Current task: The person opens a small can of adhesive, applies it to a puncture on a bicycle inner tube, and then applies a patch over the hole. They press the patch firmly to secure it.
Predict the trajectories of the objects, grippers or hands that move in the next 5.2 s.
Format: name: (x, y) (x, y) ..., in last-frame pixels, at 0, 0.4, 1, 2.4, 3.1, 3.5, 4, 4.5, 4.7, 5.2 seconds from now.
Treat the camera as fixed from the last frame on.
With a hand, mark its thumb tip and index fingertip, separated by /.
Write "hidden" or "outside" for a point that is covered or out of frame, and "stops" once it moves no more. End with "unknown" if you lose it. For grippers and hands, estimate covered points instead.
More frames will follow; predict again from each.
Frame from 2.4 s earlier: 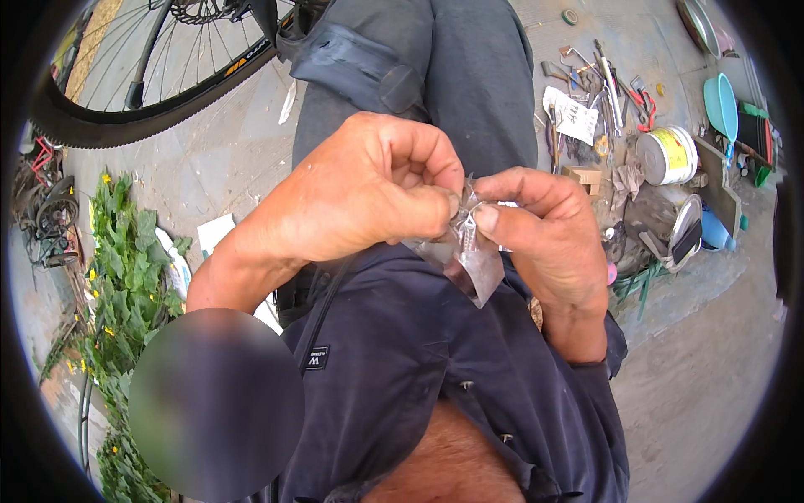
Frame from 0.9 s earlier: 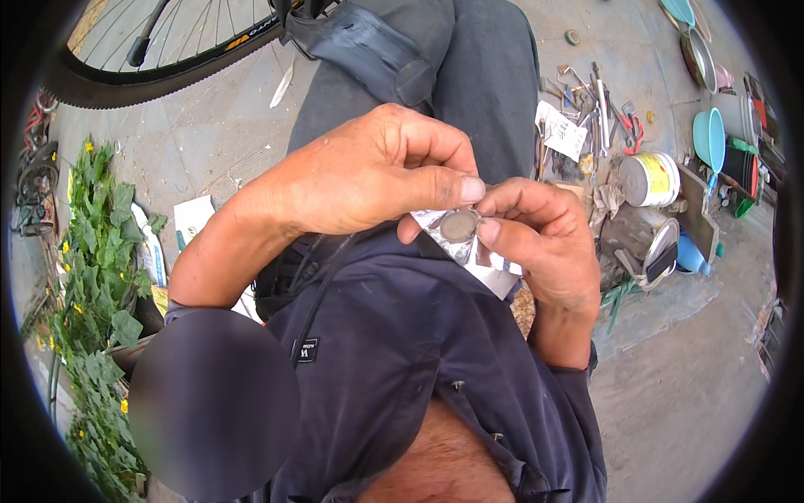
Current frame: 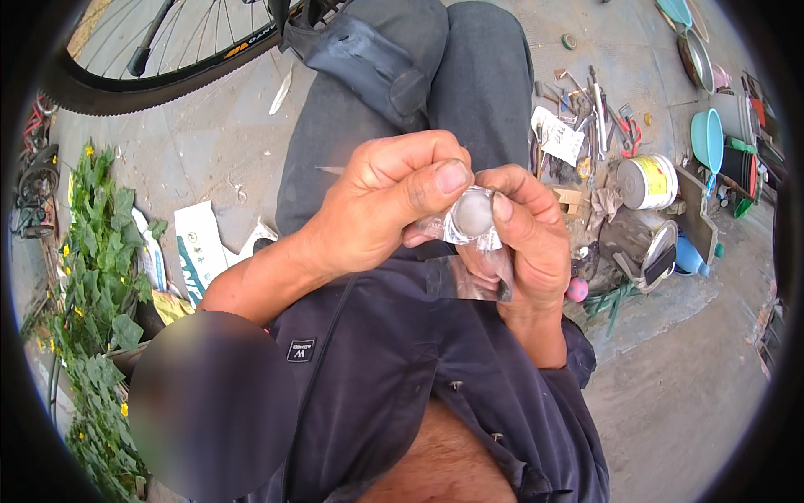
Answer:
round tire patch on clear film: (472, 214) (467, 210) (466, 215) (475, 160) (473, 164) (477, 177) (464, 163) (468, 168) (466, 159) (464, 153)
silver foil patch backing: (471, 274) (468, 267) (483, 270) (423, 222) hidden hidden hidden hidden hidden hidden
left hand: (462, 163)/(446, 211) (452, 169)/(446, 203) (468, 181)/(456, 200) (445, 154)/(442, 153) (449, 160)/(441, 156) (454, 171)/(448, 169) (448, 147)/(439, 170) (444, 157)/(446, 171) (443, 155)/(443, 165) (437, 156)/(441, 154)
right hand: (506, 205)/(484, 188) (500, 200)/(482, 181) (496, 204)/(475, 183) (528, 166)/(500, 134) (495, 162)/(490, 136) (499, 166)/(493, 152) (525, 142)/(511, 126) (499, 171)/(486, 152) (508, 176)/(489, 149) (496, 160)/(481, 139)

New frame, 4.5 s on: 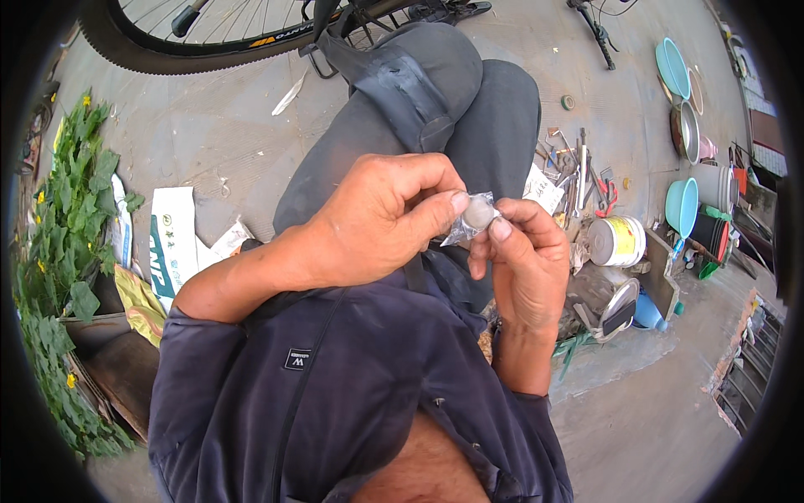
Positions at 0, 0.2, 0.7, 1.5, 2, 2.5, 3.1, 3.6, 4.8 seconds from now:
round tire patch on clear film: (477, 214) (478, 206) (477, 201) (461, 200) (454, 206) (442, 208) (447, 209) (443, 199) (443, 169)
left hand: (462, 201)/(458, 213) (461, 199)/(457, 207) (456, 199)/(457, 197) (454, 180)/(456, 188) (437, 198)/(440, 197) (439, 181)/(443, 195) (434, 196)/(437, 194) (436, 177)/(439, 188) (420, 170)/(427, 176)
right hand: (503, 221)/(494, 202) (510, 226)/(497, 200) (503, 211)/(494, 191) (484, 194)/(474, 184) (467, 203)/(466, 196) (459, 207)/(468, 199) (456, 208)/(466, 198) (454, 197)/(456, 189) (496, 162)/(460, 160)

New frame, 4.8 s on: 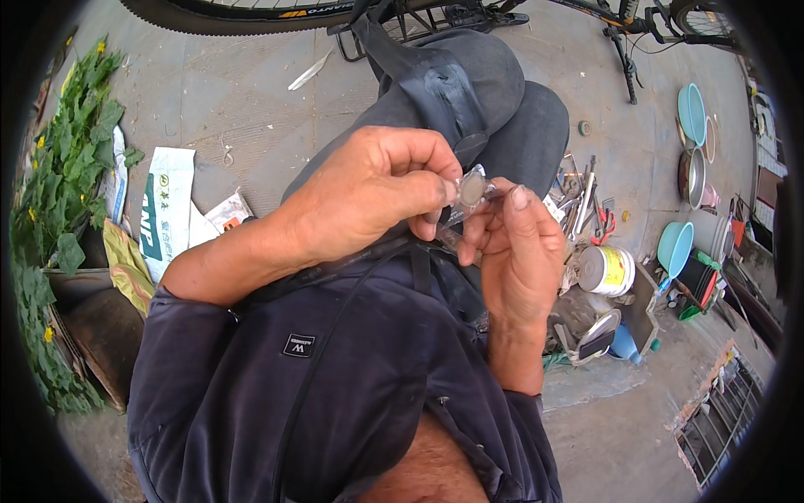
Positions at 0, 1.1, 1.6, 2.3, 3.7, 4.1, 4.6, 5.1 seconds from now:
round tire patch on clear film: (471, 189) (478, 190) (474, 193) (467, 196) (504, 113) (508, 114) (520, 108) (546, 81)
black bicycle inner tube: (446, 97) (446, 97) (446, 97) (446, 97) (463, 84) (462, 73) (462, 76) (467, 80)
left hand: (451, 188)/(455, 193) (467, 195)/(461, 193) (452, 207)/(454, 202) (445, 204)/(447, 202) (406, 56)/(434, 63) (410, 39)/(447, 41) (415, 40)/(463, 48) (420, 40)/(467, 54)
right hand: (523, 191)/(487, 180) (501, 197)/(494, 179) (505, 198)/(488, 182) (488, 205)/(476, 187) (519, 120)/(512, 111) (523, 122)/(517, 110) (531, 117)/(527, 106) (557, 92)/(561, 86)

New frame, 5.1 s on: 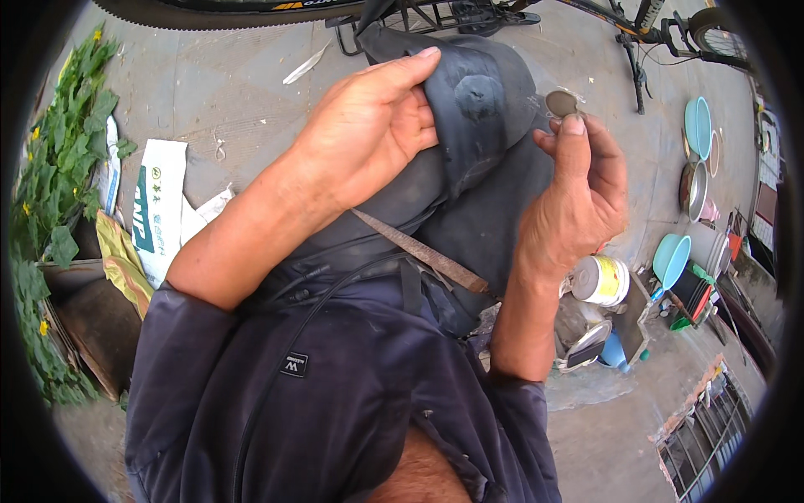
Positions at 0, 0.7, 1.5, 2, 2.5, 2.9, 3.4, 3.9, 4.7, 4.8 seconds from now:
round tire patch on clear film: (562, 103) (494, 87) (520, 81) (487, 78) (488, 78) (498, 86) (529, 55) (483, 79) (488, 93) (488, 93)
left hand: (422, 47)/(474, 65) (429, 44)/(470, 67) (434, 48)/(482, 68) (431, 51)/(474, 70) (435, 49)/(479, 68) (437, 44)/(481, 63) stops
right hand: (572, 119)/(576, 110) (505, 111)/(510, 100) (527, 98)/(539, 91) (507, 105)/(507, 93) (508, 107)/(507, 92) (520, 100)/(521, 85) (539, 73)/(548, 56) (511, 99)/(503, 88) (512, 125)/(500, 102) (512, 126)/(500, 102)

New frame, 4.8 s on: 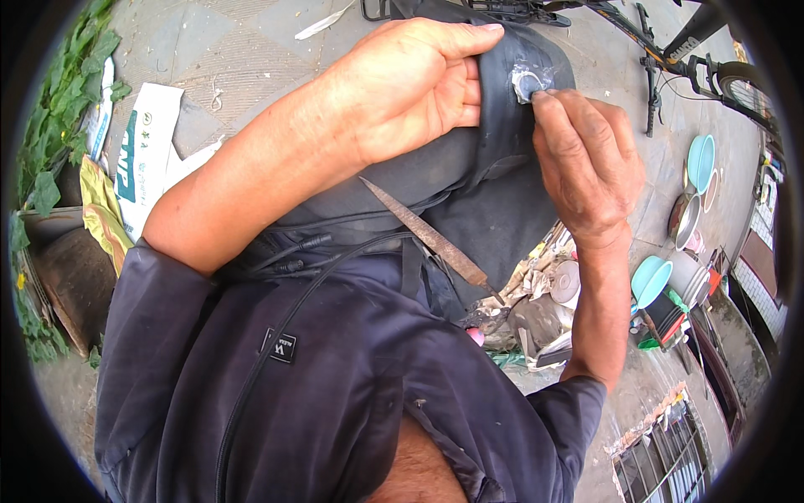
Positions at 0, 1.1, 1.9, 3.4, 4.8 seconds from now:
round tire patch on clear film: (529, 86) (522, 88) (520, 99) (491, 86) (504, 97)
black bicycle inner tube: (514, 88) (513, 90) (511, 95) (485, 66) (496, 87)
left hand: (496, 24)/(532, 55) (482, 21)/(524, 54) (527, 99)/(520, 83) (491, 82)/(495, 71) (500, 89)/(501, 80)
right hand: (544, 123)/(542, 98) (567, 132)/(576, 116) (573, 101)/(544, 87) (479, 116)/(501, 108) (529, 99)/(540, 102)

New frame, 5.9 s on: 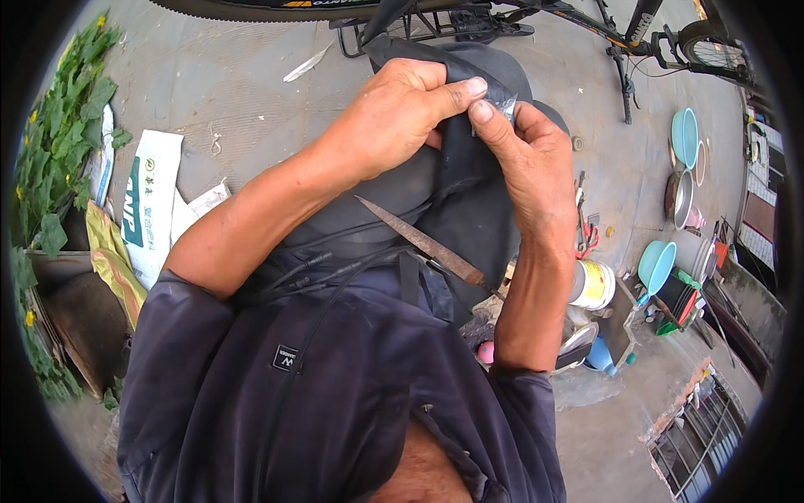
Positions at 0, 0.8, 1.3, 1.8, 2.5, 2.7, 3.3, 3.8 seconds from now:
round tire patch on clear film: (490, 104) (487, 119) (488, 122) (495, 131) (488, 130) (484, 130) (496, 117) (495, 115)
black bicycle inner tube: (475, 111) (473, 114) (469, 110) (475, 115) (476, 133) (469, 138) (477, 129) (479, 124)
left hand: (475, 86)/(467, 110) (479, 80)/(476, 102) (489, 126)/(476, 129) (471, 154)/(437, 150) (499, 104)/(488, 124) (494, 107)/(492, 121) (501, 92)/(506, 116) (507, 91)/(497, 126)
right hand: (474, 104)/(482, 126) (489, 107)/(493, 138) (501, 110)/(487, 118) (489, 118)/(489, 136) (526, 99)/(479, 113) (499, 106)/(465, 121) (507, 99)/(474, 99) (515, 93)/(468, 92)

